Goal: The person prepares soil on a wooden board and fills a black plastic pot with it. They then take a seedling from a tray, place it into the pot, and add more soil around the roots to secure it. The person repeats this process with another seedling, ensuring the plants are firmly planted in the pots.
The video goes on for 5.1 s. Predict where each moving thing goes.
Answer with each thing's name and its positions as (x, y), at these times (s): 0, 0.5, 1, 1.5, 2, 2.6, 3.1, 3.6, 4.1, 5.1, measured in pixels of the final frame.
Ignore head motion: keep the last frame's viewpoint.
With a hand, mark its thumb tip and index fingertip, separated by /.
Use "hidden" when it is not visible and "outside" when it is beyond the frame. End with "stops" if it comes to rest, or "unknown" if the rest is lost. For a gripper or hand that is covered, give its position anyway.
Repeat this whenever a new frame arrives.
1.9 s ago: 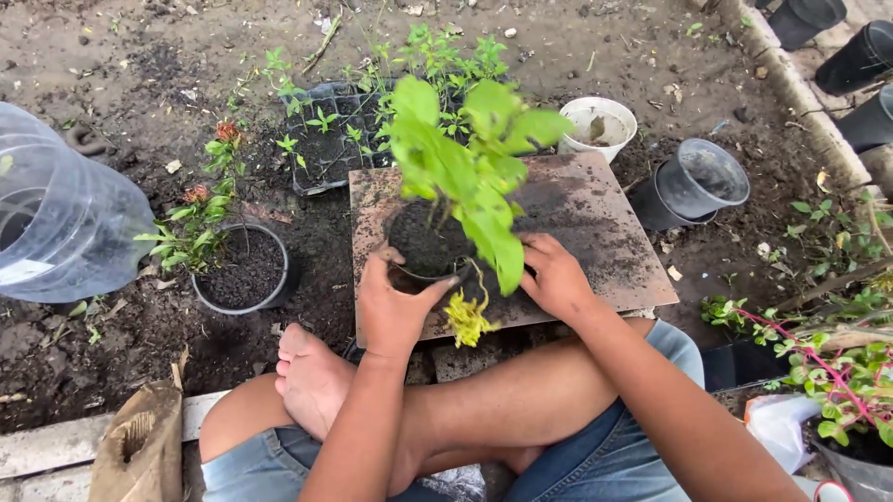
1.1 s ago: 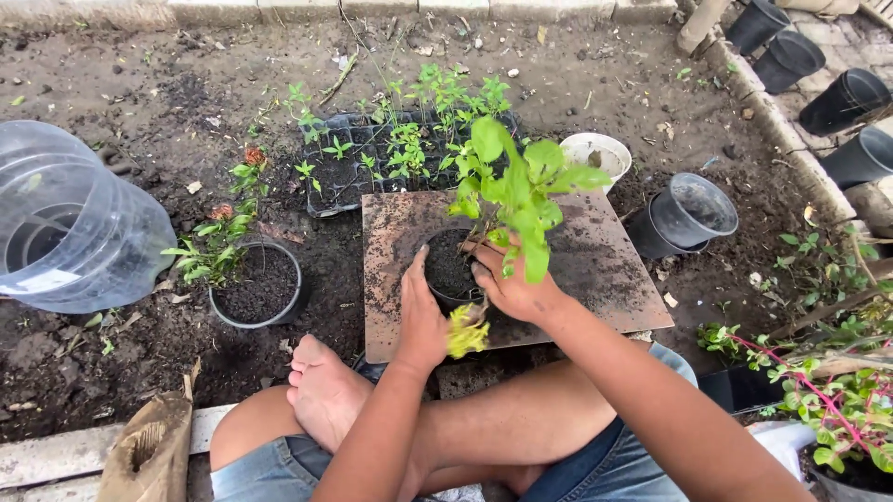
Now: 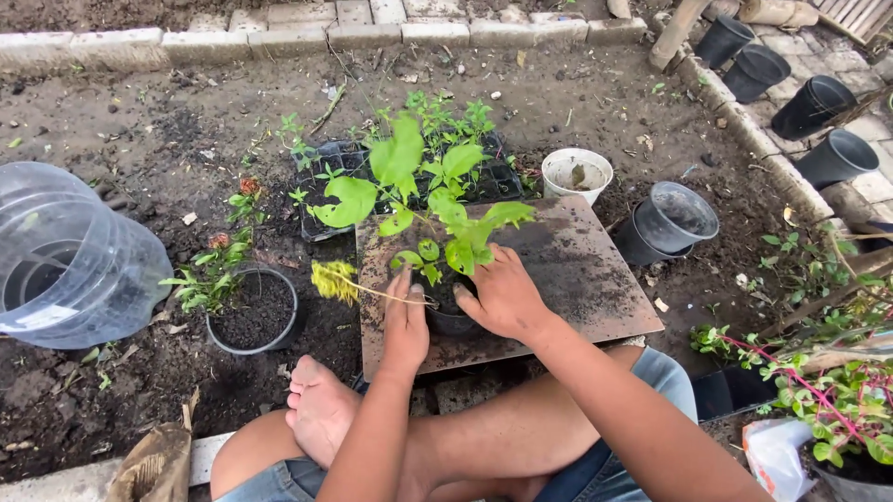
small black plastic pot: (451, 300) (445, 298) (448, 296) (449, 285) (447, 291) (453, 282) (455, 273) (453, 275) (447, 273) (443, 287)
broad-leaved green seedling: (426, 212) (423, 217) (424, 199) (421, 178) stops
thin yellow-leaved seedling: (352, 284) (351, 284) (360, 265) (396, 176) stops
left hand: (415, 286)/(410, 263) (400, 297)/(399, 284) (456, 308)/(414, 275) (426, 297)/(395, 261) (412, 296)/(397, 270) (475, 314)/(442, 272) (465, 317)/(455, 285) (464, 320)/(440, 279) (468, 311)/(436, 273) (430, 302)/(431, 275)
right hand: (454, 285)/(459, 264) (456, 288)/(455, 270) (476, 265)/(485, 267) (504, 276)/(507, 263) (465, 279)/(459, 266) (463, 283)/(469, 268) (478, 291)/(471, 277) (472, 304)/(459, 290) (501, 256)/(496, 246) (455, 278)/(453, 256)

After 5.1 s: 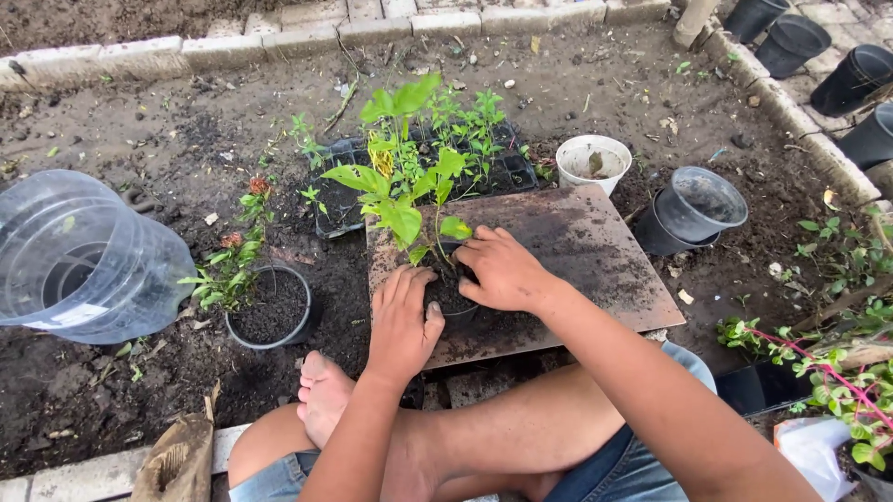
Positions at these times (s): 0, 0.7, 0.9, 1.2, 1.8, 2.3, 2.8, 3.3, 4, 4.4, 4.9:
small black plastic pot: (448, 289) (448, 286) (448, 291) (448, 282) (453, 282) (450, 281) (450, 284) (451, 281) (462, 281) (472, 274) (453, 274)
left hand: (434, 304)/(436, 277) (434, 307)/(436, 276) (436, 307)/(439, 277) (437, 307)/(435, 274) (434, 305)/(434, 275) (441, 307)/(434, 273) (448, 314)/(433, 277) (452, 315)/(441, 283) (450, 298)/(456, 276) (473, 295)/(477, 271) (466, 322)/(440, 280)
right hand: (460, 279)/(459, 257) (460, 287)/(461, 263) (462, 283)/(460, 262) (463, 282)/(457, 260) (501, 265)/(497, 250) (480, 280)/(472, 269) (458, 302)/(448, 284) (460, 299)/(460, 290) (506, 260)/(498, 250) (527, 268)/(517, 255) (467, 300)/(460, 283)

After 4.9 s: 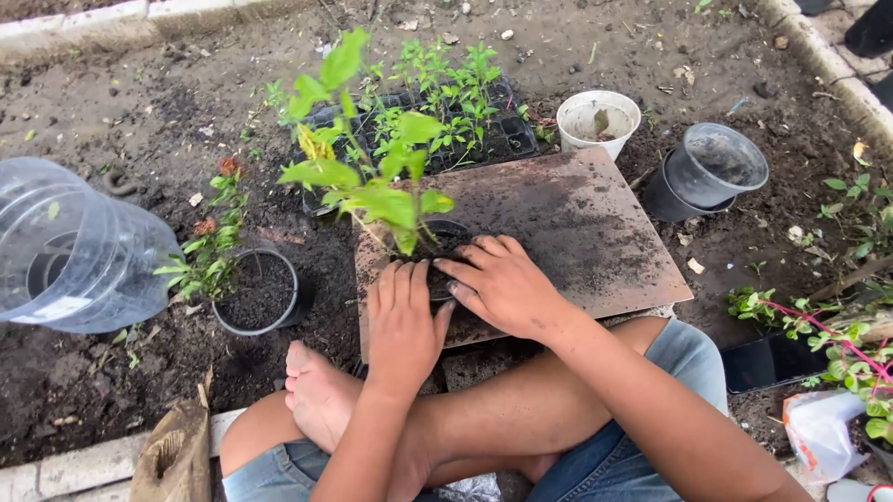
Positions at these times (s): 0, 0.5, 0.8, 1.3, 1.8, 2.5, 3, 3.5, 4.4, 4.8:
broad-leaved green seedling: (374, 160) (374, 160) (374, 160) (374, 160) (367, 163) (423, 138) (496, 121) (487, 123) (513, 107) (535, 79)
left hand: (454, 305)/(425, 262) (456, 296)/(420, 259) (462, 310)/(426, 260) (465, 315)/(435, 274) (446, 320)/(436, 281) (445, 301)/(418, 266) stops
right hand: (452, 284)/(446, 265) (441, 282)/(439, 265) (460, 243)/(467, 237) (498, 236)/(492, 228) (440, 257)/(446, 249) (438, 248)/(450, 252) (449, 231)/(451, 223) (446, 229)/(444, 218) (464, 212)/(457, 201) (474, 182)/(463, 175)

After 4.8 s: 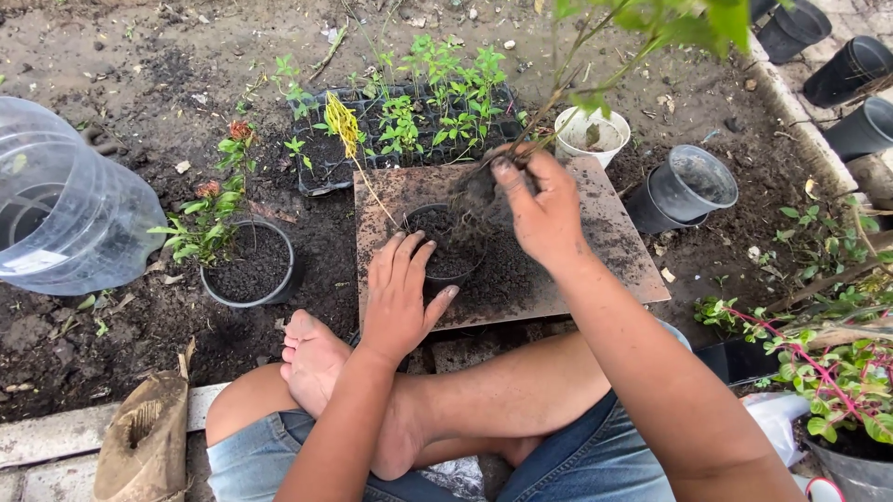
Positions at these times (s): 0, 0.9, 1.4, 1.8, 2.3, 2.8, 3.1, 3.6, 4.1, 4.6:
small black plastic pot: (441, 245) (444, 246) (442, 247) (447, 240) (443, 246) (429, 251) (433, 250) (439, 252) (439, 250) (422, 242)
broad-leaved green seedling: (579, 70) (722, 88) (566, 167) (557, 165) stops
thin yellow-leaved seedling: (353, 153) (353, 153) (353, 153) (353, 153) (353, 153) (367, 165) (401, 149) (509, 78) (526, 185) (528, 197)
left hand: (456, 286)/(432, 243) (453, 286)/(432, 249) (451, 286)/(431, 251) (453, 280)/(432, 245) (421, 265)/(391, 229) (438, 279)/(408, 233) (440, 277)/(405, 229) (452, 293)/(410, 253) (443, 290)/(414, 267) (444, 286)/(409, 253)
right hand: (505, 164)/(493, 157) (653, 139)/(641, 145) (574, 212)/(586, 212) (601, 216)/(605, 210) (539, 233)/(539, 212) (419, 244)/(420, 231) (432, 229)/(431, 221) (508, 172)/(505, 165) (555, 215)/(563, 197) (418, 250)/(407, 225)

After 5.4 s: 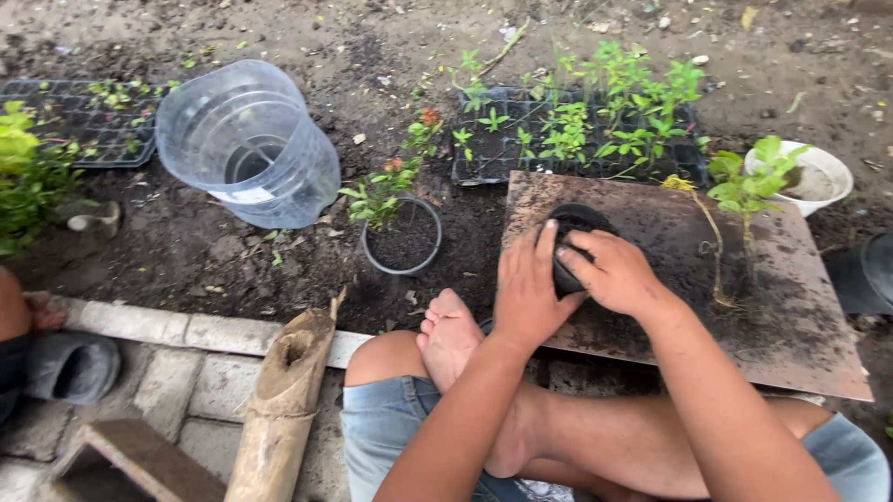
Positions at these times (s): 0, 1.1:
right hand: (566, 256)/(567, 252) (636, 281)/(636, 261)

